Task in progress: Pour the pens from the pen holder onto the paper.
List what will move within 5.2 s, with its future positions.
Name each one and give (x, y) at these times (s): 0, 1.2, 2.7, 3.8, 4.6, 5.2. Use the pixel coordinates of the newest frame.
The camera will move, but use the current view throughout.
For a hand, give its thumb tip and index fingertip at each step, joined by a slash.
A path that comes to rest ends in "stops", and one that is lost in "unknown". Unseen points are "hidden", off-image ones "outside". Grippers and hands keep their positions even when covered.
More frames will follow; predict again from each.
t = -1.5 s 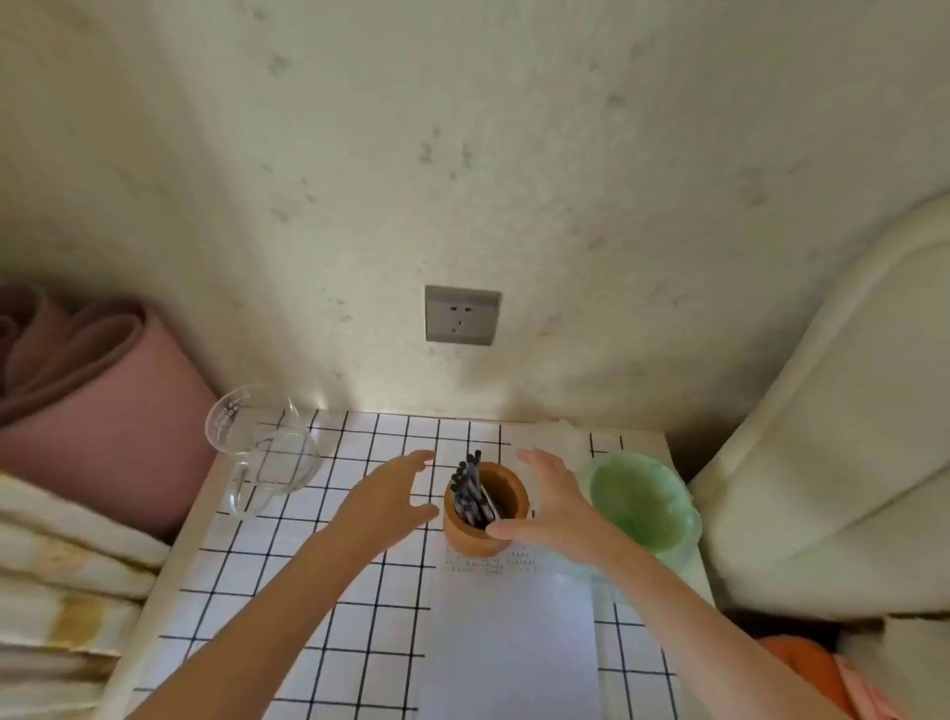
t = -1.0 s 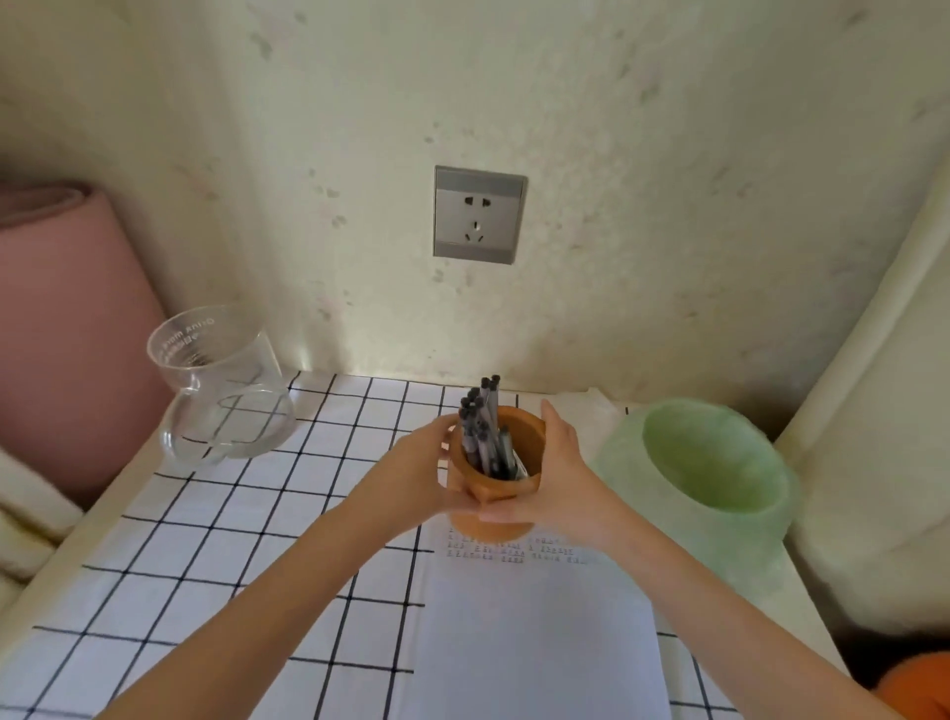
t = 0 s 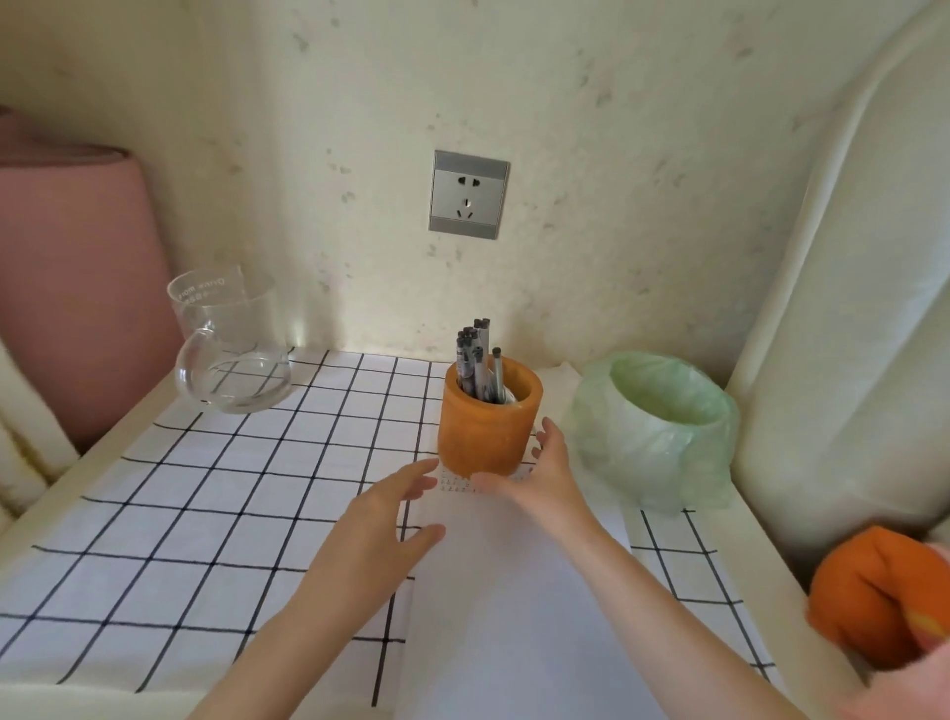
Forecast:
orange wooden pen holder: (488, 419) (487, 454) (356, 414) (385, 389) (494, 396) (486, 401)
bunch of black gel pens: (479, 364) (455, 462) (452, 502) (445, 526) (474, 541) (467, 533)
left hand: (445, 519)/(439, 448) (392, 433)/(451, 470) (418, 438)/(328, 407) (426, 424)/(376, 385) (439, 440)/(476, 480) (456, 562)/(463, 477)
right hand: (468, 471)/(541, 410) (461, 519)/(516, 414) (478, 526)/(470, 483) (450, 575)/(470, 479) (459, 446)/(527, 360) (445, 392)/(507, 359)

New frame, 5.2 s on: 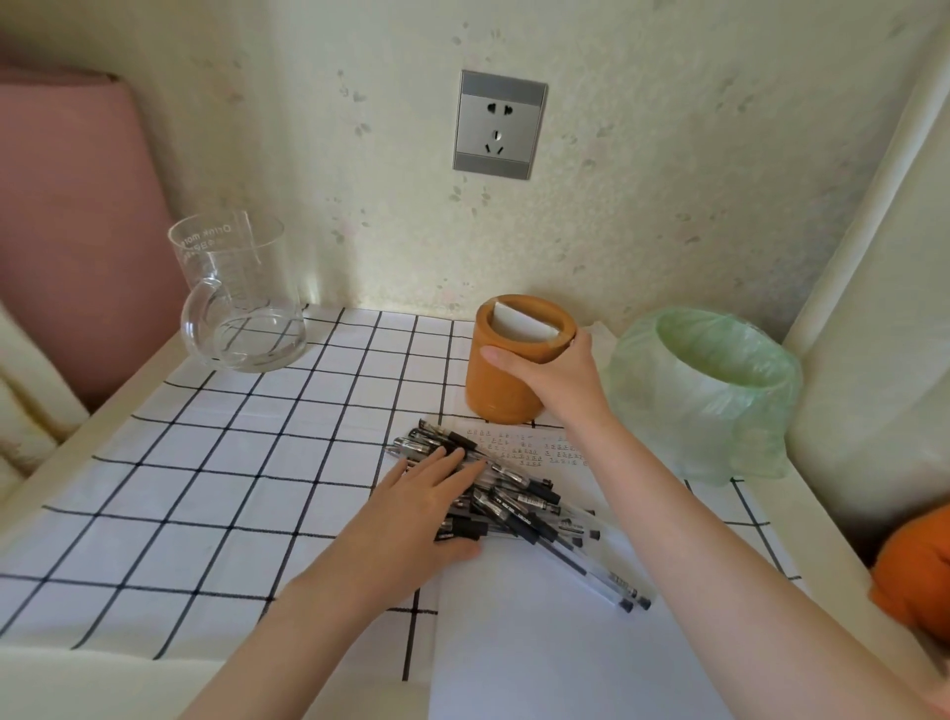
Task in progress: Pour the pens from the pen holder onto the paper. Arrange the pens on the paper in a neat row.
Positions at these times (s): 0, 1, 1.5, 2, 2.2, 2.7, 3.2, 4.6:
bunch of black gel pens: (500, 500) (490, 494) (496, 498) (455, 492) (441, 487) (451, 505) (423, 513) (387, 536)
black gel pen: hidden hidden hidden (510, 507) (512, 528) (512, 528) (512, 528) (458, 519)
left hand: (487, 530)/(493, 441) (494, 535)/(486, 425) (501, 526)/(472, 435) (435, 555)/(410, 481) (427, 553)/(397, 486) (479, 531)/(433, 434) (509, 523)/(492, 494) (453, 541)/(447, 454)
right hand: (475, 348)/(540, 314) (548, 525)/(506, 480) (541, 520)/(514, 457) (530, 543)/(484, 495) (523, 511)/(516, 436) (517, 543)/(590, 439) (545, 557)/(557, 464) (441, 534)/(436, 465)

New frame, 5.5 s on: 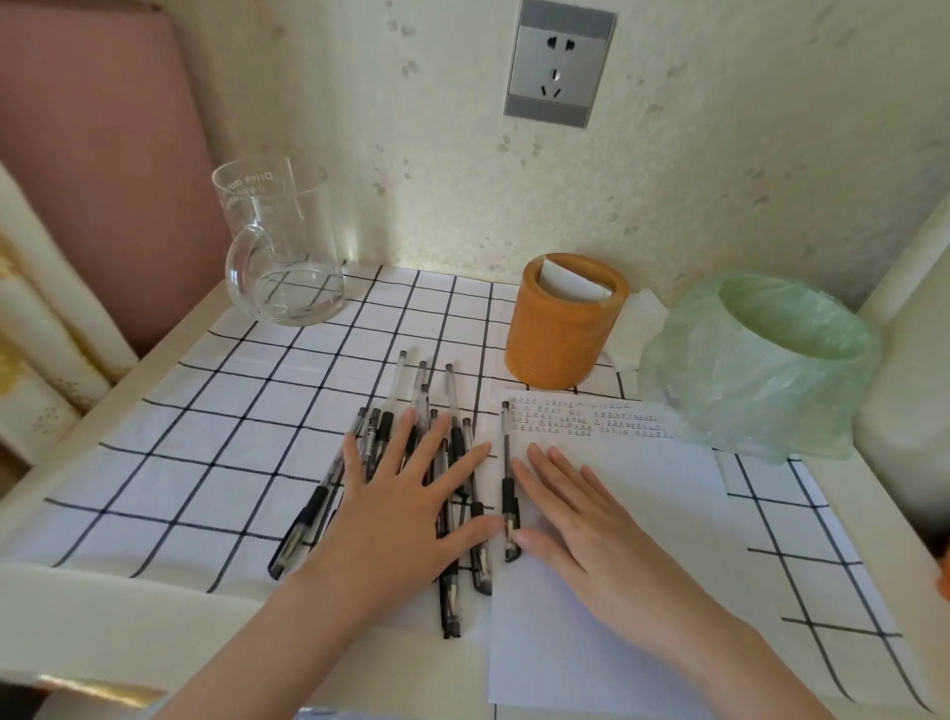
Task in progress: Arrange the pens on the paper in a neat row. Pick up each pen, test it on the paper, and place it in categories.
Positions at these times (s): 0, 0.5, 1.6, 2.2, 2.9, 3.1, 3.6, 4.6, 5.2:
bunch of black gel pens: (404, 482) (413, 489) (382, 484) stops
black gel pen: (509, 481) (483, 480) (603, 437) (630, 477) (624, 511) (614, 536) (687, 414) (673, 418) (673, 418)
left hand: (500, 521)/(493, 427) (435, 481)/(431, 403) (533, 454)/(545, 426) (590, 499)/(605, 516) (538, 509)/(556, 514) (521, 532)/(545, 513) (502, 571)/(545, 536) (505, 559)/(550, 531) (505, 556)/(550, 528)
right hand: (518, 529)/(511, 447) (479, 518)/(470, 440) (549, 461)/(552, 465) (580, 466)/(596, 496) (588, 502)/(570, 497) (591, 540)/(579, 538) (630, 379)/(627, 414) (617, 411)/(624, 440) (617, 414)/(626, 442)

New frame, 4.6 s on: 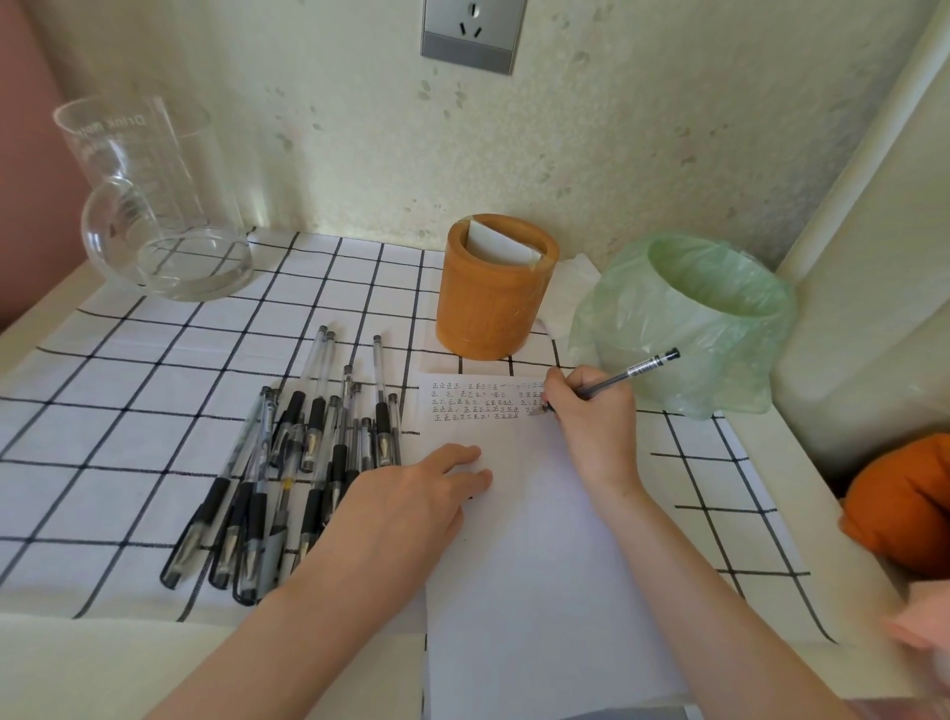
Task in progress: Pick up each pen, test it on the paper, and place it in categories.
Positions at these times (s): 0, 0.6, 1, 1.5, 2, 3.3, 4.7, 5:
black gel pen: (606, 383) (606, 383) (606, 383) (605, 383) (603, 383) (553, 428) (488, 362) (488, 362)
black gel pen: (395, 436) (395, 436) (395, 436) (395, 436) (395, 436) (395, 436) (406, 461) (447, 406)
left hand: (437, 539)/(483, 507) (438, 537)/(483, 504) (439, 537)/(485, 504) (439, 538)/(485, 505) (437, 535)/(482, 502) (496, 450)/(491, 362) (424, 456)/(390, 483) (450, 428)/(427, 443)
right hand: (551, 379)/(558, 408) (551, 382)/(561, 410) (553, 382)/(565, 409) (549, 384)/(558, 411) (553, 382)/(569, 404) (511, 418)/(534, 433) (499, 396)/(471, 413) (488, 414)/(456, 435)

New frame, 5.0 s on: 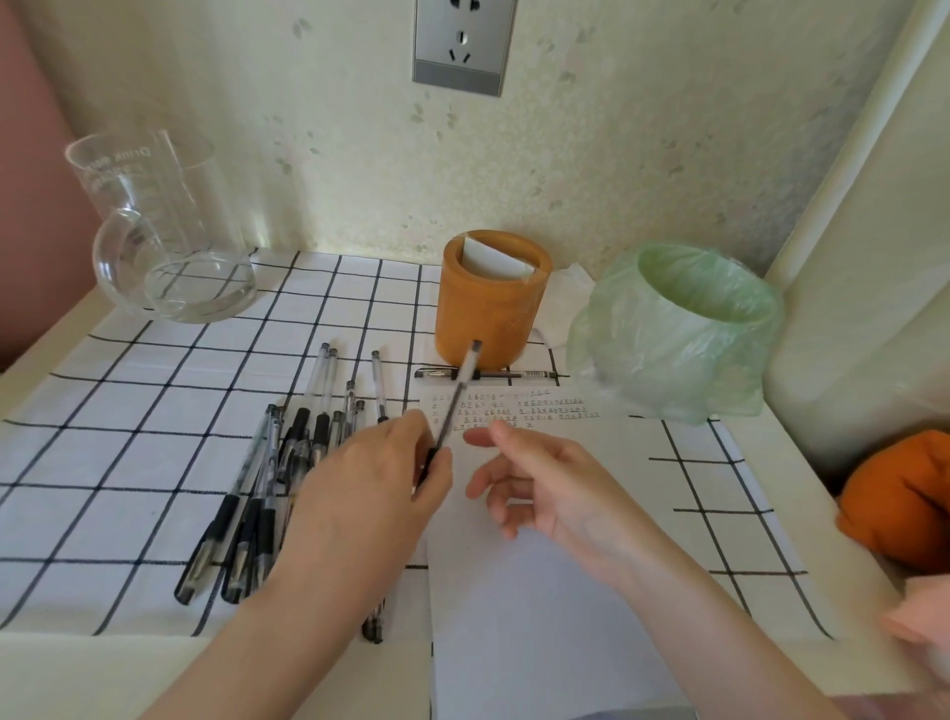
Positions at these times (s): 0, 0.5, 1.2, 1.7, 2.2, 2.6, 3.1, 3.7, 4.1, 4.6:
black gel pen: (447, 419) (519, 425) (617, 395) (611, 397) stops
left hand: (450, 440)/(428, 455) (489, 454)/(497, 475) (471, 459)/(501, 440) (490, 485)/(526, 453) stops
right hand: (487, 426)/(457, 446) (491, 423)/(486, 441) (569, 376)/(588, 388) (545, 370)/(564, 418) (555, 388)/(571, 423) stops

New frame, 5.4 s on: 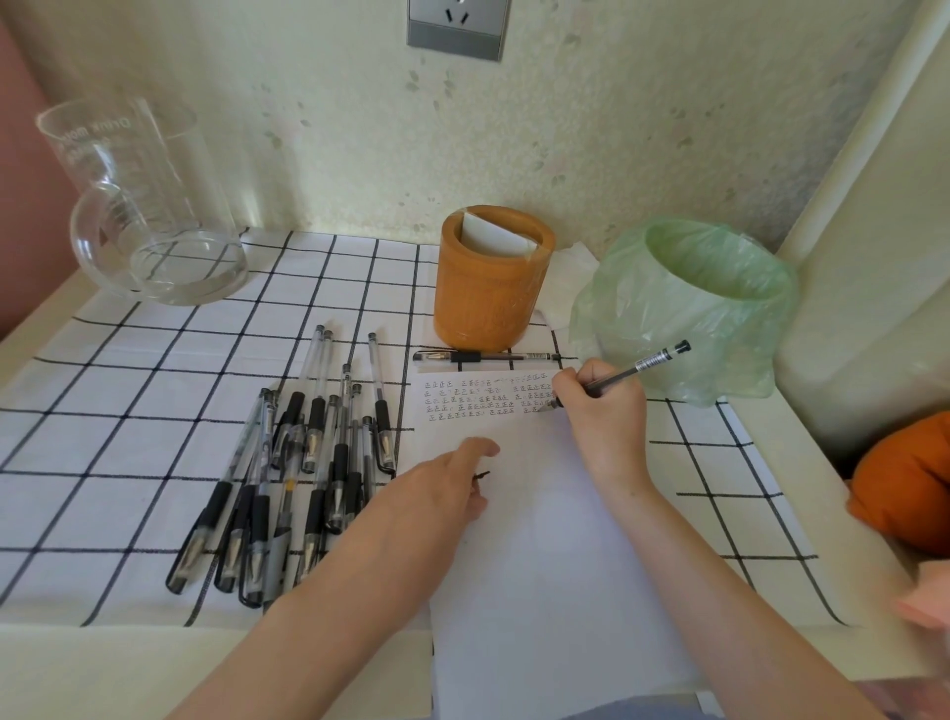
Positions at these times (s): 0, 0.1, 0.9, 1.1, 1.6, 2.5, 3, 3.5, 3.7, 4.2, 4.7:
black gel pen: (613, 379) (624, 377) (588, 390) (560, 403) (537, 393) (509, 383) (489, 379) (497, 370) stops
black gel pen with clear barrel: (380, 402) (380, 402) (380, 402) (380, 402) (380, 402) (380, 402) (380, 402) (399, 382) (416, 371) (509, 394) (527, 397)
left hand: (485, 465)/(504, 415) (489, 468)/(494, 433) (504, 444)/(475, 403) (512, 444)/(489, 415) (469, 428)/(482, 411) (419, 426)/(382, 441) (418, 424)/(374, 419) (378, 399)/(357, 413) (383, 392)/(372, 406) (481, 430)/(464, 401) (480, 423)/(496, 431)
right hand: (562, 378)/(581, 406) (568, 369)/(574, 400) (521, 368)/(566, 408) (497, 391)/(535, 422) (512, 383)/(518, 404) (505, 380)/(479, 387) (505, 367)/(481, 371) (486, 407)/(469, 417) (505, 387)/(495, 378) (470, 381)/(467, 407) (476, 398)/(484, 431)

